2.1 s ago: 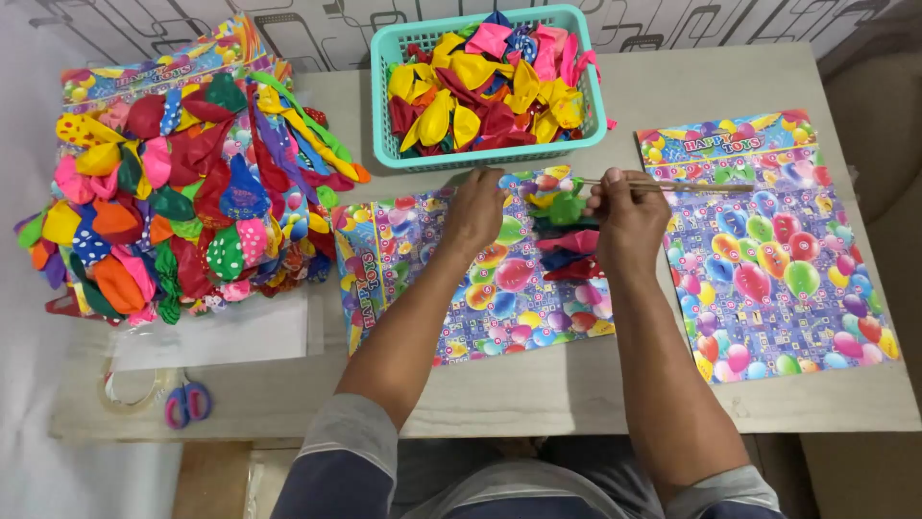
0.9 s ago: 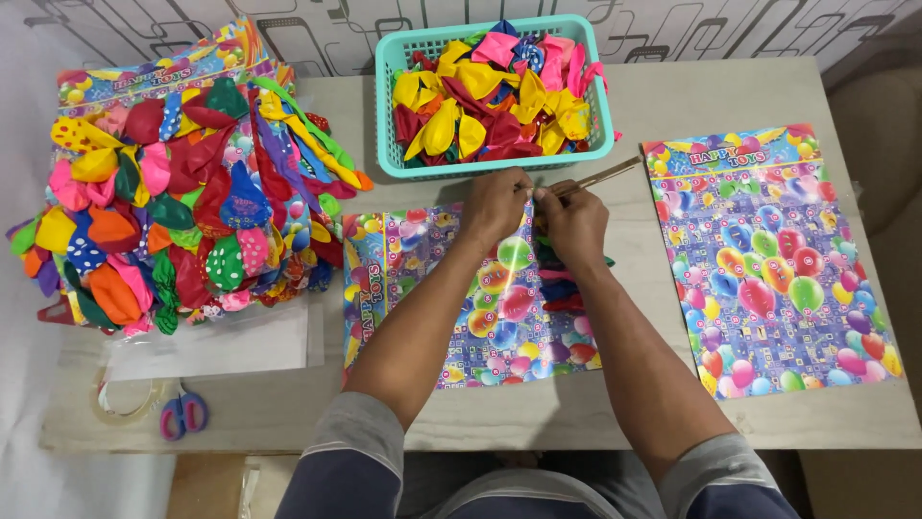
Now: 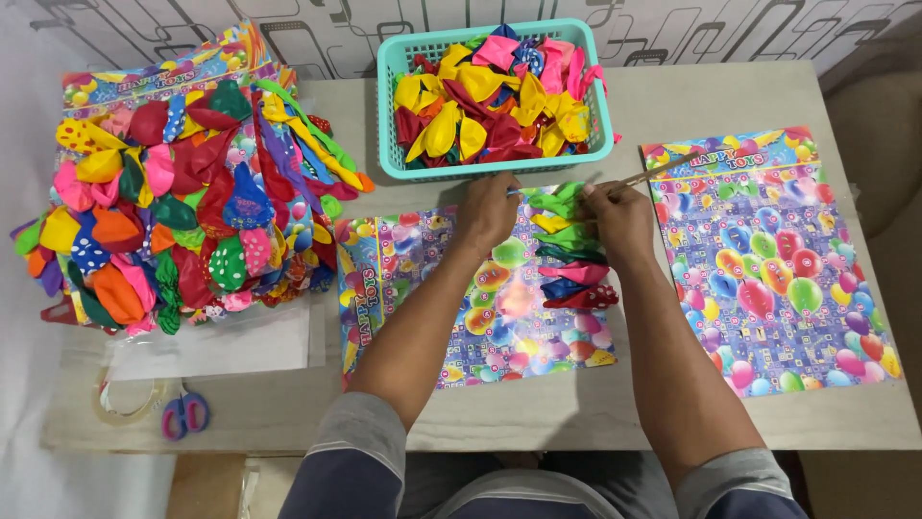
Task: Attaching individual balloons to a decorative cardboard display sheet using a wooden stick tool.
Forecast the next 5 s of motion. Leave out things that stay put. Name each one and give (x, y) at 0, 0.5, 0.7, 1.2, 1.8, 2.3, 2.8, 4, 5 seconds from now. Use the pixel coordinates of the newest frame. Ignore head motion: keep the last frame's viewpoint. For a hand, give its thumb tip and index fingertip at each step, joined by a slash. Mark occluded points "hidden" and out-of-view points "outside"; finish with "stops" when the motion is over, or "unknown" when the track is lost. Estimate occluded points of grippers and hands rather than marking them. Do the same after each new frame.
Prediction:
wooden stick tool: (640, 177) (668, 189) (673, 198) (623, 241) (659, 232) (650, 238) (642, 238) (646, 241) (601, 264)
pink balloon: hidden hidden hidden hidden hidden hidden hidden (470, 134) (532, 289)
printed display sheet with a row of balloons: (477, 291) (478, 282) (480, 278) (473, 272) stops
left hand: (520, 196)/(520, 187) (532, 239)/(525, 200) (534, 274)/(518, 229) (530, 266)/(517, 221) (512, 260)/(507, 227) (469, 204)/(456, 190) (490, 168)/(493, 154) (450, 114)/(458, 99) (527, 249)/(537, 236)
right hand: (578, 186)/(582, 198) (614, 184)/(609, 193) (621, 194)/(614, 202) (579, 240)/(571, 261) (618, 224)/(602, 237) (613, 230)/(599, 247) (604, 241)/(595, 250) (615, 240)/(603, 246) (555, 280)/(543, 288)

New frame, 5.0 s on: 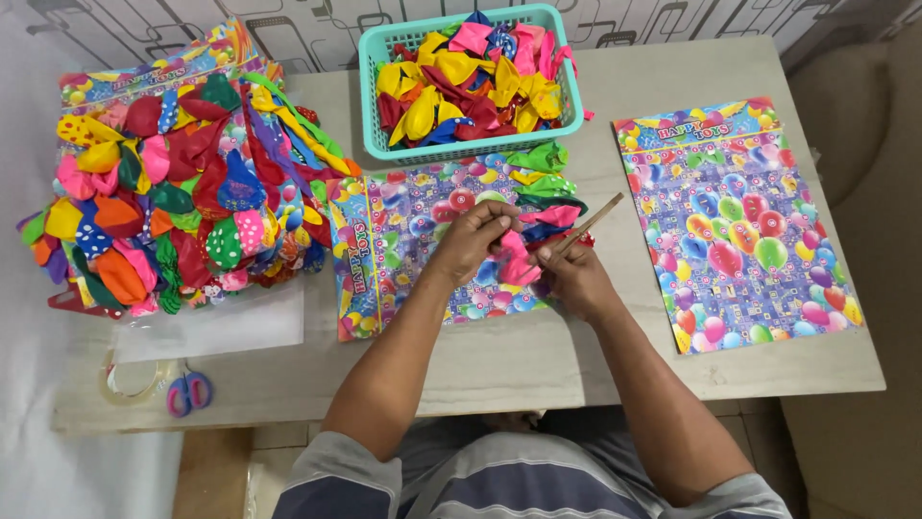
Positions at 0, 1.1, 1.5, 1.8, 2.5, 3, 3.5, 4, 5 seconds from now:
wooden stick tool: (579, 232) (612, 225) (620, 220) (629, 218) (592, 238) (583, 242) (585, 242) (587, 240) (590, 233)
pink balloon: (516, 259) (548, 269) (555, 261) (554, 255) (540, 252) stops
left hand: (509, 221)/(518, 209) (509, 253)/(516, 244) (516, 254)/(522, 246) (524, 256)/(526, 240) (518, 252)/(523, 248) (520, 255)/(522, 248) (520, 252)/(522, 242) (525, 251)/(525, 241) (526, 249)/(529, 242)
right hand: (536, 250)/(526, 259) (572, 245)/(569, 252) (572, 236)/(567, 248) (574, 226)/(577, 244) (558, 233)/(546, 240) (544, 237)/(538, 248) (544, 244)/(537, 244) (550, 236)/(544, 243) (551, 239)/(546, 242)

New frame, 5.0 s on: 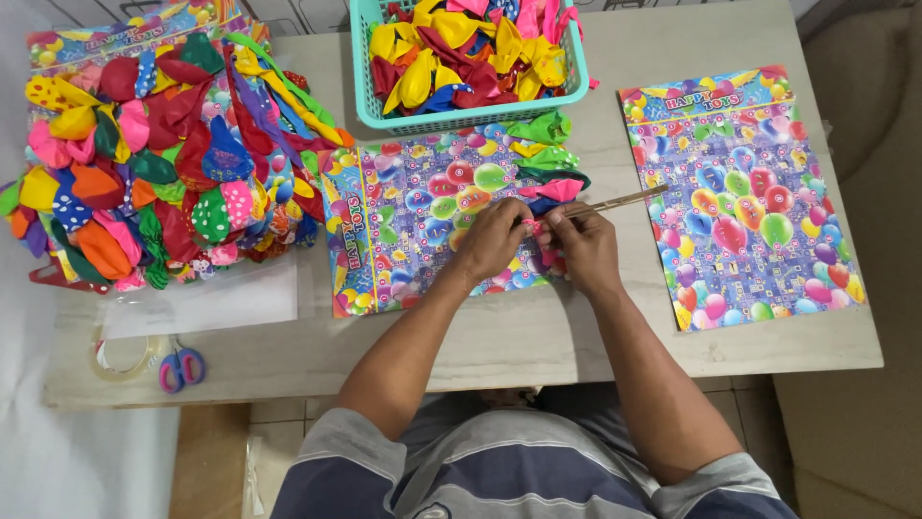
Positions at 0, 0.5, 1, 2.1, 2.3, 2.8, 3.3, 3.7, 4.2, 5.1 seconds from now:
wooden stick tool: (595, 208) (653, 190) (592, 214) (587, 219) (575, 225) (567, 224) (577, 219) (569, 222) (575, 216) (568, 225)
pink balloon: (540, 231) (575, 212) (543, 225) (544, 223) (541, 222) (533, 222) (539, 217) (534, 219) (529, 219) (526, 224)
left hand: (528, 224)/(531, 218) (514, 297)/(536, 228) (507, 295)/(534, 242) (499, 266)/(514, 231) (500, 264)/(516, 229) (498, 267)/(516, 249) (497, 265)/(518, 244) (501, 265)/(517, 236) (499, 269)/(513, 243) (499, 270)/(514, 243)
right hand: (555, 214)/(549, 217) (596, 197)/(592, 203) (551, 226)/(547, 233) (548, 229)/(544, 234) (540, 235)/(540, 237) (536, 234)/(534, 238) (541, 228)/(539, 237) (538, 231)/(538, 235) (537, 226)/(535, 228) (530, 234)/(528, 239)

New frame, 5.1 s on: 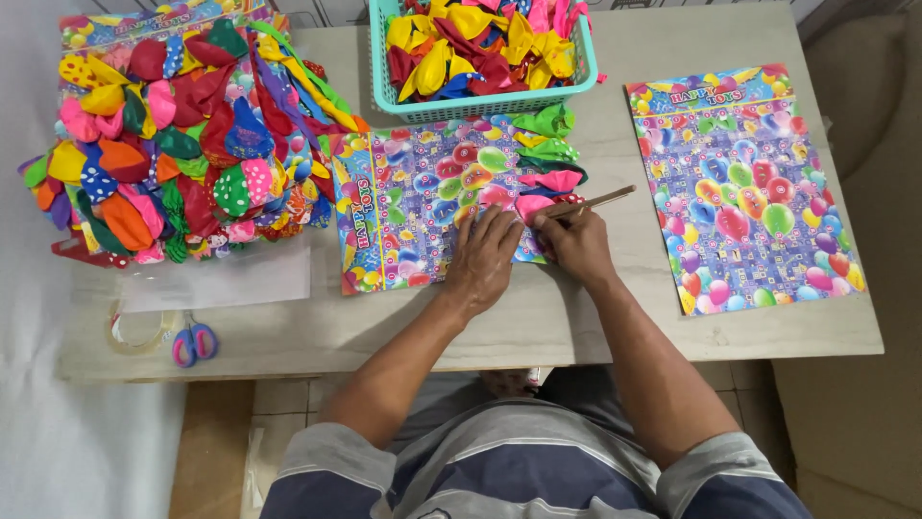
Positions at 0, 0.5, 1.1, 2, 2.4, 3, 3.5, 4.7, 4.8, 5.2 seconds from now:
wooden stick tool: (575, 208) (590, 194) (611, 193) (603, 194) (594, 191) (613, 180) (617, 186) (609, 181) (615, 178) (637, 167)
pink balloon: (533, 206) (528, 208) (540, 210) (542, 215) (537, 217) (551, 204) (554, 204) (548, 205) (551, 206) (565, 203)
left hand: (506, 252)/(521, 226) (506, 262)/(517, 226) (515, 260)/(520, 219) (530, 221)/(530, 215) (524, 211)/(536, 216) (532, 214)/(533, 206) (545, 213)/(533, 208) (534, 205)/(537, 203) (534, 204)/(534, 205) (534, 260)/(533, 219)
right hand: (537, 216)/(535, 222) (543, 207)/(540, 208) (572, 206)/(571, 212) (570, 216)/(565, 217) (553, 217)/(546, 210) (565, 199)/(565, 201) (572, 201)/(570, 208) (554, 206)/(560, 220) (568, 201)/(572, 211) (590, 188)/(589, 196)

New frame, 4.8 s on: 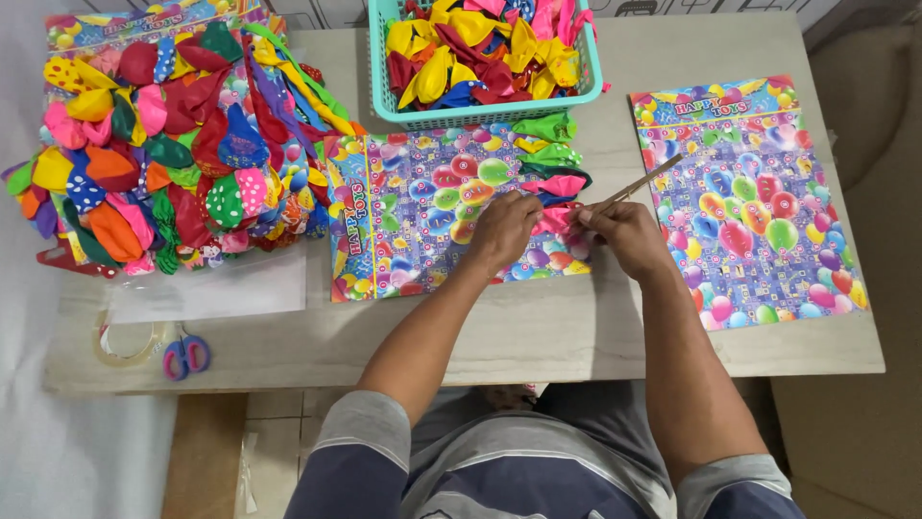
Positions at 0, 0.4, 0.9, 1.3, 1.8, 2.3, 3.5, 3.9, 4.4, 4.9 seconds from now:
wooden stick tool: (622, 193) (644, 182) (648, 188) (667, 185) (590, 202) (588, 200) (617, 198) (643, 201) stops
pink balloon: (556, 219) (570, 217) (576, 223) (567, 217) (554, 230) (549, 232) (554, 222) (556, 213) stops
blue balloon: (460, 95) (460, 95) (460, 95) (460, 95) (460, 95) (460, 95) (460, 95) (460, 95) (466, 86) (511, 216)
left hand: (539, 216)/(539, 217) (537, 274)/(537, 232) (532, 267)/(535, 240) (523, 296)/(538, 237) (528, 291)/(527, 233) (532, 286)/(527, 230) (536, 288)/(541, 232) (500, 197)/(489, 189) (472, 103)/(459, 99) (500, 219)/(513, 210)
right hand: (574, 216)/(578, 226) (596, 203)/(595, 210) (601, 213)/(600, 222) (614, 199)/(611, 200) (544, 220)/(547, 223) (548, 216)/(552, 225) (574, 209)/(574, 215) (613, 195)/(596, 202) (613, 195)/(600, 202) (615, 198)/(596, 211)

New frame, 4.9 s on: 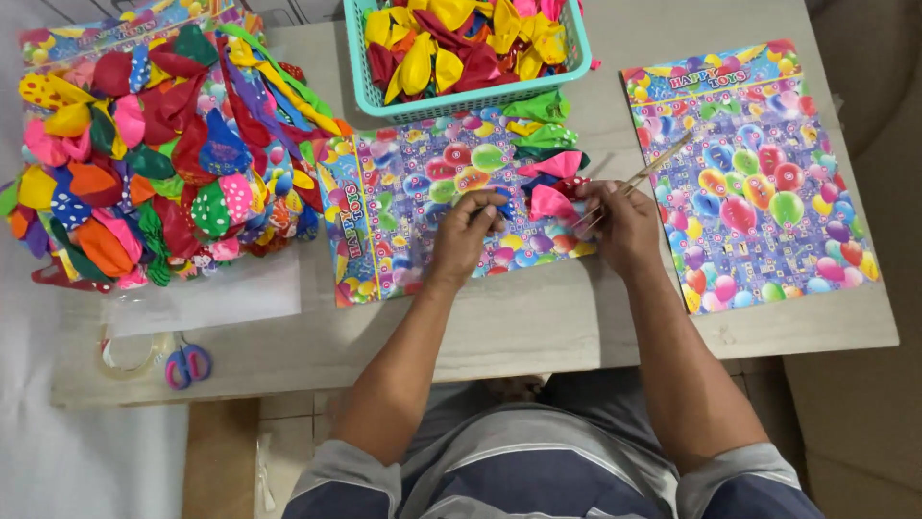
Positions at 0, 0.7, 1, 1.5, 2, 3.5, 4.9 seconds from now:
wooden stick tool: (635, 180) (614, 189) (618, 190) (632, 192) (607, 201) (588, 201) (638, 179)
blue balloon: (503, 206) (543, 222) (549, 220) (557, 219) (546, 224) (548, 238) (553, 231)
left hand: (492, 209)/(504, 199) (514, 213)/(521, 212) (523, 216)/(531, 211) (531, 224)/(535, 217) (533, 223)/(536, 216) (527, 260)/(521, 219) (525, 265)/(529, 224)
right hand: (608, 181)/(589, 195) (576, 209)/(568, 226) (582, 206)/(575, 222) (587, 193)/(574, 202) (559, 215)/(555, 209) (543, 222)/(543, 226) (594, 185)/(585, 192)

